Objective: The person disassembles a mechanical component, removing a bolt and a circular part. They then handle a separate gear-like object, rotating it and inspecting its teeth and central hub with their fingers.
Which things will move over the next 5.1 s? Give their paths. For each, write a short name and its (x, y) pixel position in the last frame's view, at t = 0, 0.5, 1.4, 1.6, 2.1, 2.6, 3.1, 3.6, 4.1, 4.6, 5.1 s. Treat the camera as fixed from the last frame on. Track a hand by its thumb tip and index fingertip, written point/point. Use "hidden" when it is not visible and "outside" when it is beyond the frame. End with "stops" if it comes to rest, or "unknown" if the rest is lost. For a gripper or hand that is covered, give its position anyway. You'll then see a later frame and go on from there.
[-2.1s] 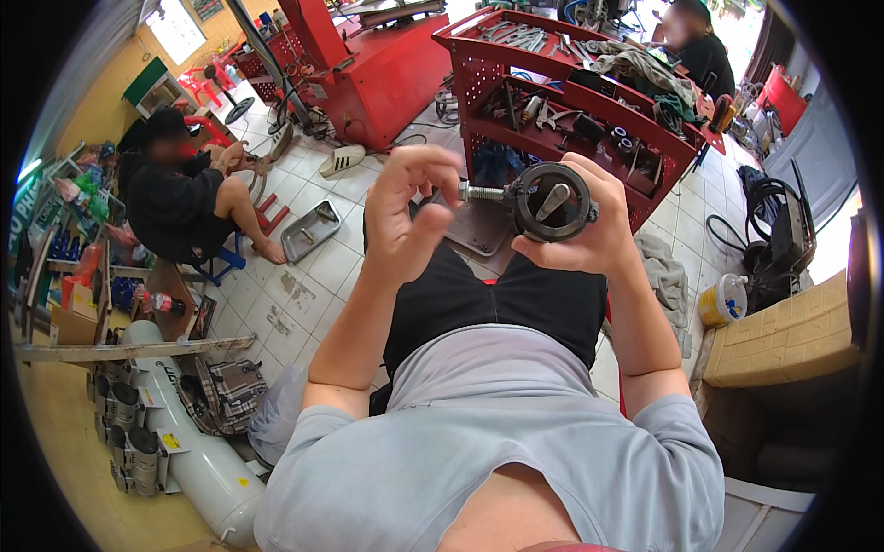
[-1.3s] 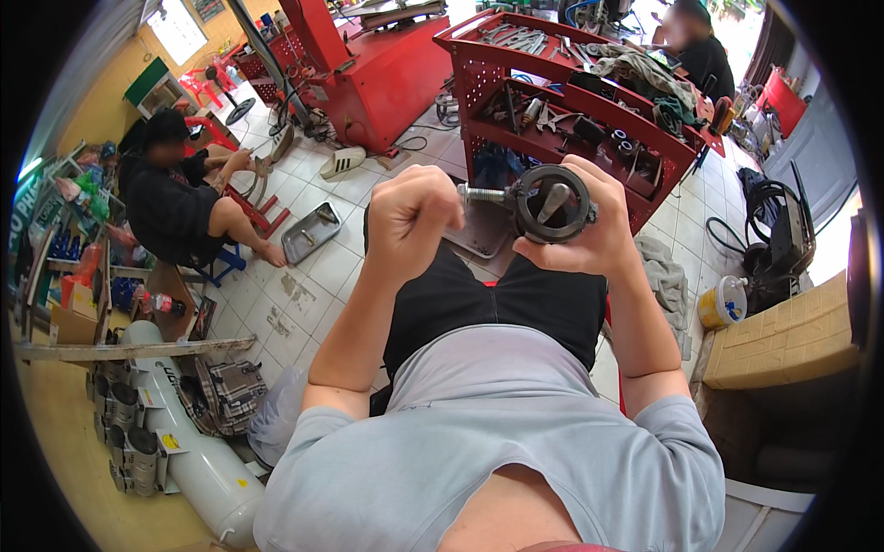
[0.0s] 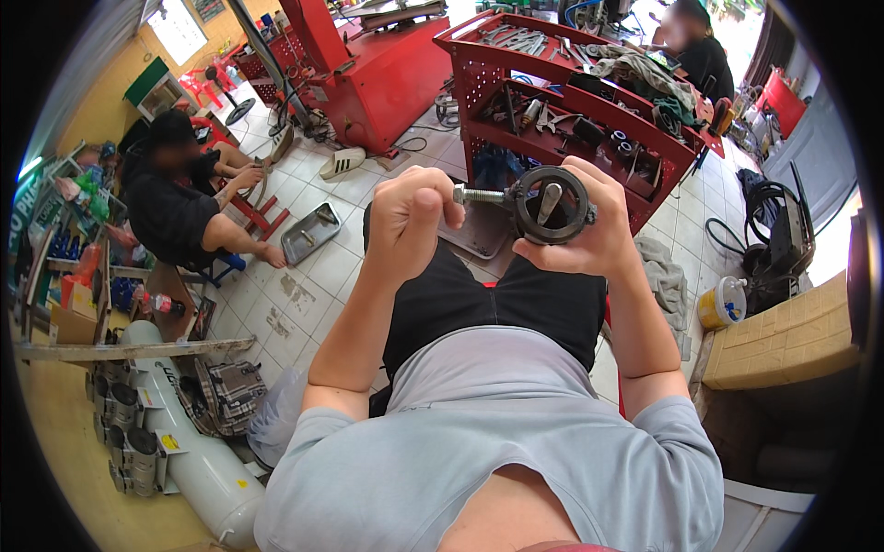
silver bolt: (478, 195) (484, 192) (477, 196) (474, 202) (480, 195) (469, 210) (481, 197) (471, 210) (476, 199) (480, 209) (492, 183)
left hand: (450, 209)/(459, 185) (464, 198)/(471, 190) (457, 200)/(459, 179) (464, 207)/(456, 187) (468, 209)/(464, 180) (449, 199)/(450, 215) (468, 207)/(462, 184) (448, 189)/(460, 207) (456, 199)/(452, 189) (453, 200)/(460, 206) (471, 201)/(461, 168)

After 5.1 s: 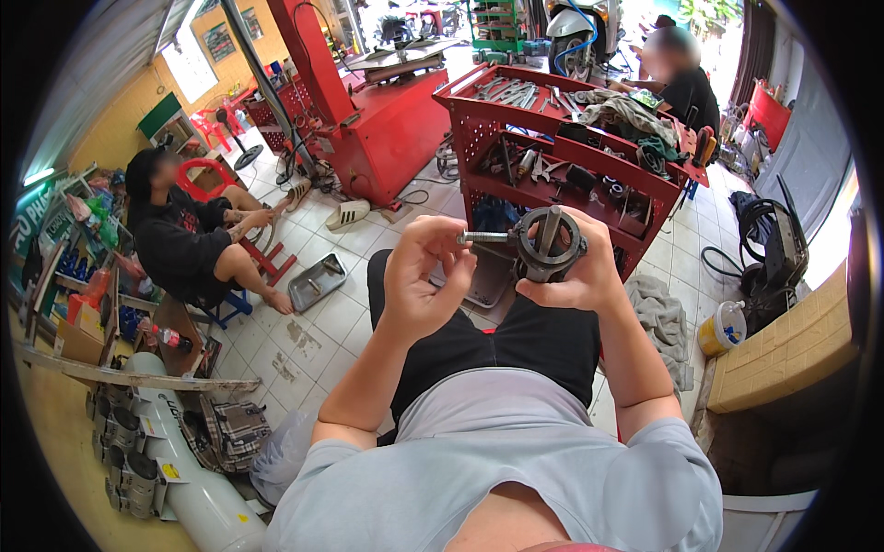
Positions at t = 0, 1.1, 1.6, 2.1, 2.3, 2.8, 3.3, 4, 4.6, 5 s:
cylindrical metal housing with shaft and gear end: (547, 243) (540, 247) (532, 255) (533, 259) (532, 261) (544, 248) (537, 256) (544, 250) (544, 254) (531, 279)
silver bolt: (483, 237) (476, 242) (468, 248) (469, 253) (468, 257) (477, 240) (475, 253) (479, 246) (470, 248) hidden
left hand: (466, 254)/(456, 225) (460, 251)/(453, 229) (438, 247)/(450, 235) (445, 248)/(451, 250) (440, 242)/(445, 268) (462, 252)/(452, 225) (447, 250)/(452, 249) (469, 257)/(457, 229) (449, 236)/(461, 224) (488, 250)/(512, 251)
right hand: (524, 287)/(530, 240) (520, 290)/(527, 241) (516, 295)/(525, 248) (517, 299)/(526, 251) (518, 300)/(527, 251) (521, 290)/(531, 242) (520, 296)/(527, 248) (523, 292)/(530, 242) (525, 299)/(528, 245) (523, 333)/(507, 280)

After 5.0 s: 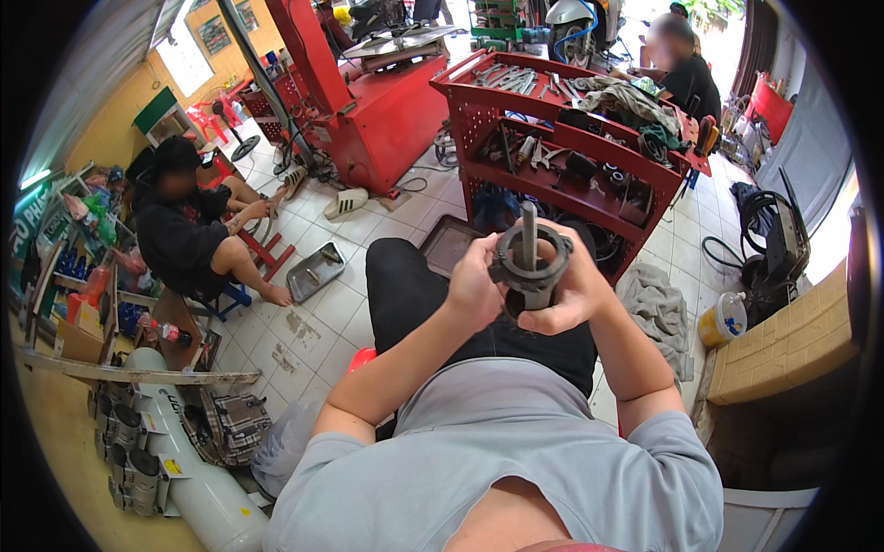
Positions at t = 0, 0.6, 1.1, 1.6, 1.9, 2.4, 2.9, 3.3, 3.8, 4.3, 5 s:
cylindrical metal housing with shaft and gear end: (530, 268) (500, 256) (489, 259) (511, 248) (542, 236) (512, 245) (487, 249) (448, 240) (450, 215) (483, 207) (512, 241)
left hand: (486, 238)/(510, 239) (479, 244)/(507, 241) (471, 252)/(498, 250) (496, 242)/(503, 231) (500, 229)/(504, 227) (476, 221)/(491, 226) (497, 236)/(492, 222) (443, 213)/(448, 198) (421, 192)/(431, 202) (438, 192)/(476, 220) (534, 272)/(510, 224)
right hand: (522, 324)/(505, 269) (495, 272)/(476, 253) (479, 277)/(466, 254) (504, 273)/(490, 245) (536, 257)/(514, 221) (505, 252)/(492, 242) (479, 262)/(469, 236) (486, 298)/(460, 261) (498, 242)/(496, 257) (522, 202)/(536, 206) (525, 220)/(544, 226)

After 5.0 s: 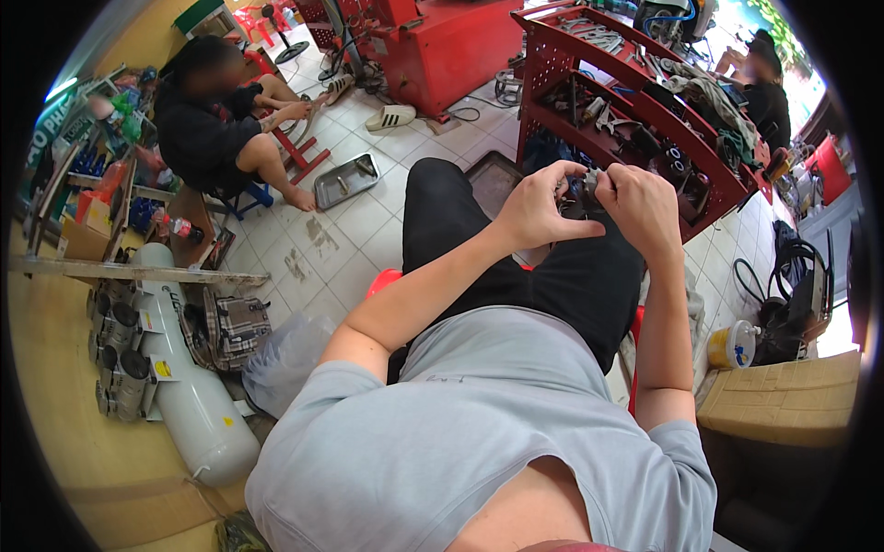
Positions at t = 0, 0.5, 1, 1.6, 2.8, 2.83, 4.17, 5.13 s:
cylindrical metal housing with shaft and gear end: (580, 193) (572, 203) (575, 206) (574, 196) (544, 190) (542, 188) (541, 194) (565, 134)
silver bolt: hidden hidden hidden (508, 127) (516, 231) (515, 235) hidden hidden
left hand: (596, 232)/(580, 176) (566, 203)/(565, 164) (589, 236)/(593, 183) (521, 127)/(528, 123) (509, 216)/(509, 216) (510, 222)/(510, 221) (514, 224)/(517, 224) (583, 149)/(565, 114)
right hand: (601, 176)/(617, 189) (588, 190)/(605, 200) (593, 191)/(608, 198) (587, 169)/(606, 181) (547, 184)/(559, 187) (548, 184)/(560, 187) (550, 195)/(558, 195) (575, 132)/(582, 123)

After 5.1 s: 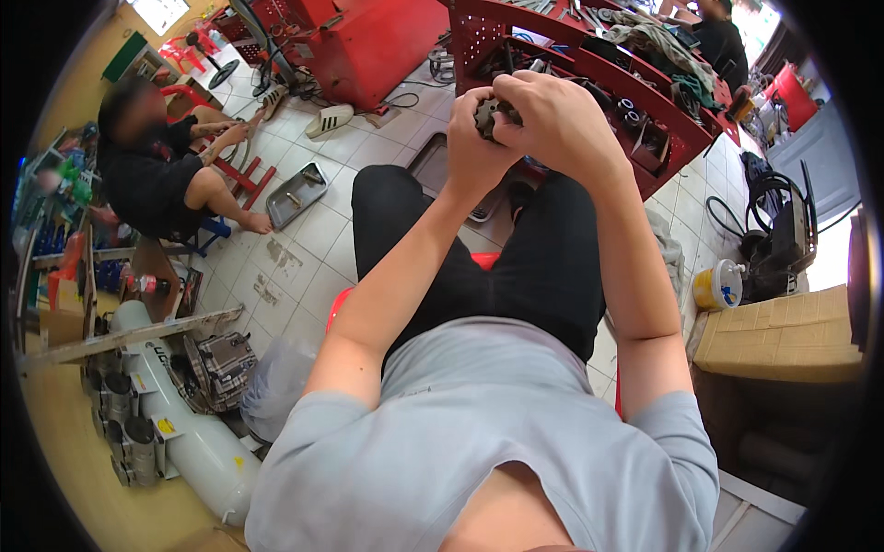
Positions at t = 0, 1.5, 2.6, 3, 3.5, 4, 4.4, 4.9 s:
cylindrical metal housing with shaft and gear end: (497, 119) (520, 204) (508, 239) (497, 231) (500, 224) (501, 215) (500, 214) (517, 196)
left hand: (522, 129)/(495, 95) (559, 231)/(520, 157) (538, 265)/(520, 185) (531, 253)/(511, 182) (527, 243)/(509, 188) (529, 243)/(511, 181) (531, 237)/(511, 178) (545, 230)/(524, 160)
right hand: (507, 116)/(515, 105) (526, 213)/(528, 181) (518, 251)/(503, 217) (497, 257)/(500, 214) (495, 246)/(503, 208) (490, 236)/(506, 199) (498, 227)/(500, 189) (529, 210)/(525, 167)

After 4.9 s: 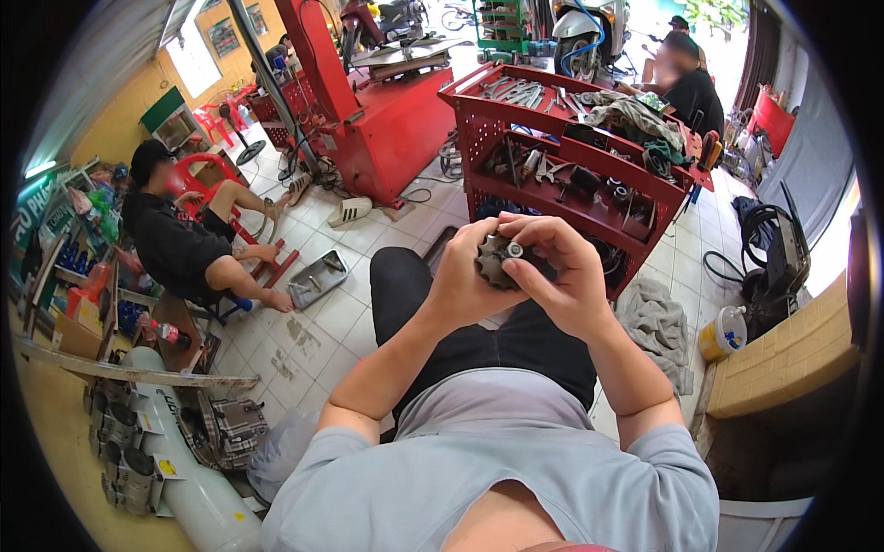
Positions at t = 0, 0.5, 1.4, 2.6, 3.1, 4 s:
left hand: (532, 286)/(513, 233) (526, 292)/(509, 245) (529, 291)/(512, 246) (529, 290)/(512, 245) (529, 292)/(512, 245) (530, 291)/(511, 252)
right hand: (515, 267)/(509, 234) (495, 280)/(504, 251) stops

